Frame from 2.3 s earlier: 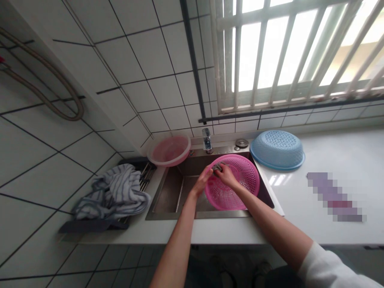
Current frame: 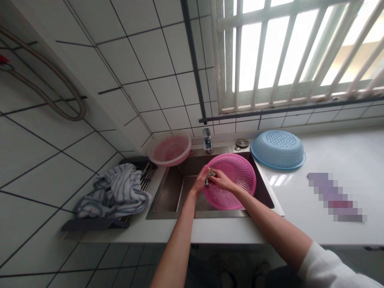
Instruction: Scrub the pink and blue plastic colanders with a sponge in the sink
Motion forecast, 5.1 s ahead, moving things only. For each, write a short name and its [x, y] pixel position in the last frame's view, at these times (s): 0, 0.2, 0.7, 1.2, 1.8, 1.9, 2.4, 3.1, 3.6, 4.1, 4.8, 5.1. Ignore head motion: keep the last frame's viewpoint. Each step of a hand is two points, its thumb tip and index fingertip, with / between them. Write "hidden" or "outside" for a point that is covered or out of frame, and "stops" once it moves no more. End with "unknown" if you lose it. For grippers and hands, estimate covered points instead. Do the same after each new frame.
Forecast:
green sponge scouring pad: [209, 177] [221, 164] [216, 168] [210, 181] [216, 170] [219, 166] [219, 168] [213, 176] [217, 171] [218, 167] [214, 169] [215, 169]
right hand: [211, 173]/[210, 174] [218, 165]/[218, 166] [215, 171]/[214, 171] [211, 180]/[209, 180] [214, 173]/[212, 172] [217, 168]/[215, 167] [217, 169]/[216, 168] [213, 174]/[212, 174] [216, 172]/[214, 171] [215, 169]/[215, 169] [213, 174]/[213, 174] [214, 172]/[212, 170]

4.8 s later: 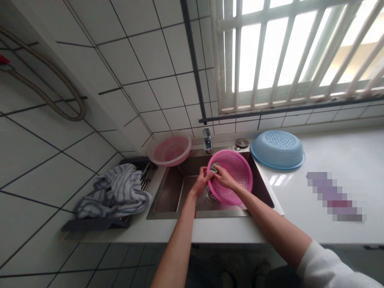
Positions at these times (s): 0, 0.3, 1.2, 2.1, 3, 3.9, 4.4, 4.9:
green sponge scouring pad: [214, 169] [215, 169] [217, 169] [220, 165] [211, 181] [210, 180] [214, 173] [218, 167]
right hand: [213, 174]/[213, 174] [215, 172]/[212, 170] [214, 173]/[213, 171] [218, 167]/[217, 166] [212, 177]/[210, 177] [210, 177]/[210, 177] unknown

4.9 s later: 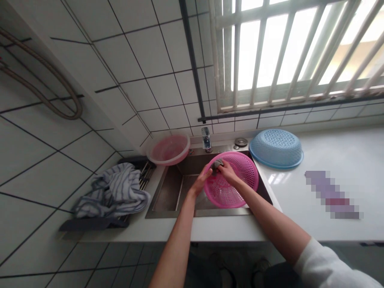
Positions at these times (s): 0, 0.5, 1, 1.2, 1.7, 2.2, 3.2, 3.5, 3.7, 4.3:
green sponge scouring pad: [217, 166] [220, 166] [217, 166] [212, 172] [217, 166] [219, 165] [218, 166] [209, 181] [217, 165] [208, 183]
left hand: [212, 170]/[214, 163] [214, 171]/[215, 163] [212, 170]/[215, 163] [211, 169]/[214, 163] [213, 170]/[215, 163] [214, 171]/[215, 163] [219, 177]/[215, 167] [211, 168]/[211, 163] [211, 169]/[214, 164] [209, 167]/[213, 164]
right hand: [215, 166]/[215, 166] [217, 166]/[217, 165] [214, 169]/[213, 168] [212, 171]/[211, 170] [215, 166]/[214, 166] [219, 166]/[218, 165] [219, 168]/[217, 165] [210, 179]/[207, 177] [215, 170]/[212, 167] [209, 184]/[206, 182]

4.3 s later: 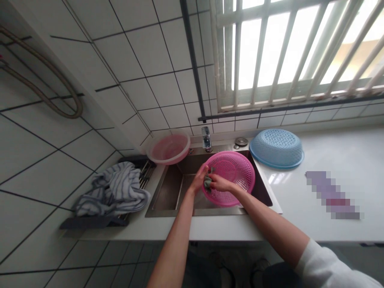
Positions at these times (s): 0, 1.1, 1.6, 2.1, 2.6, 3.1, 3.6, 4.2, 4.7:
pink plastic colander: [229, 178] [229, 179] [226, 179] [229, 182] [226, 178] [220, 176] [220, 177] [218, 175] [224, 176]
green sponge scouring pad: [208, 182] [211, 179] [213, 173] [215, 170] [215, 179] [218, 160] [213, 167] [213, 163] [212, 183]
left hand: [208, 166]/[212, 164] [212, 169]/[214, 163] [210, 172]/[212, 164] [213, 174]/[215, 162] [209, 169]/[211, 162] [206, 166]/[206, 161] [206, 166]/[207, 161] [205, 165]/[204, 161] [207, 166]/[208, 163]
right hand: [208, 183]/[206, 182] [214, 179]/[210, 175] [215, 176]/[214, 174] [217, 172]/[215, 170] [213, 175]/[214, 178] [217, 164]/[221, 169] [219, 165]/[217, 170] [217, 165]/[213, 168] [212, 179]/[209, 177]

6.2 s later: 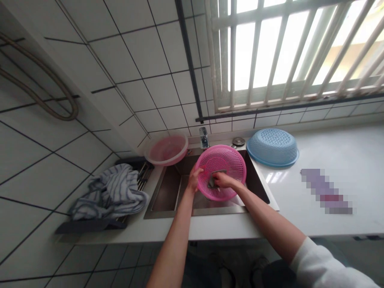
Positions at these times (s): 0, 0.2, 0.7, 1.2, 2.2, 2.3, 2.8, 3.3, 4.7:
pink plastic colander: [221, 174] [226, 180] [226, 180] [224, 180] [214, 188] [213, 187] [213, 185] [215, 186] [213, 183]
green sponge scouring pad: [212, 181] [213, 174] [214, 172] [212, 172] [209, 168] [206, 168] [214, 165] [214, 164] [220, 163]
right hand: [216, 180]/[214, 180] [219, 170]/[214, 168] [219, 168]/[215, 167] [217, 171]/[212, 168] [211, 168]/[208, 170] [210, 167]/[207, 167] [216, 166]/[213, 165] [220, 168]/[214, 165] [223, 165]/[218, 160]

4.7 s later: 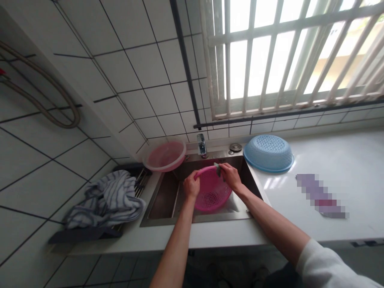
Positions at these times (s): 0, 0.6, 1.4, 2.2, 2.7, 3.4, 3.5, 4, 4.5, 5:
green sponge scouring pad: [218, 169] [215, 166] [207, 173] [211, 166] [221, 164] [219, 167] [209, 168] [209, 170] [208, 169] [211, 167]
right hand: [221, 170]/[216, 166] [223, 169]/[217, 164] [215, 174]/[206, 169] [217, 171]/[210, 167] [226, 167]/[221, 162] [220, 169]/[214, 165] [217, 171]/[210, 167] [217, 171]/[210, 167] [217, 170]/[211, 165] [219, 168]/[215, 164]

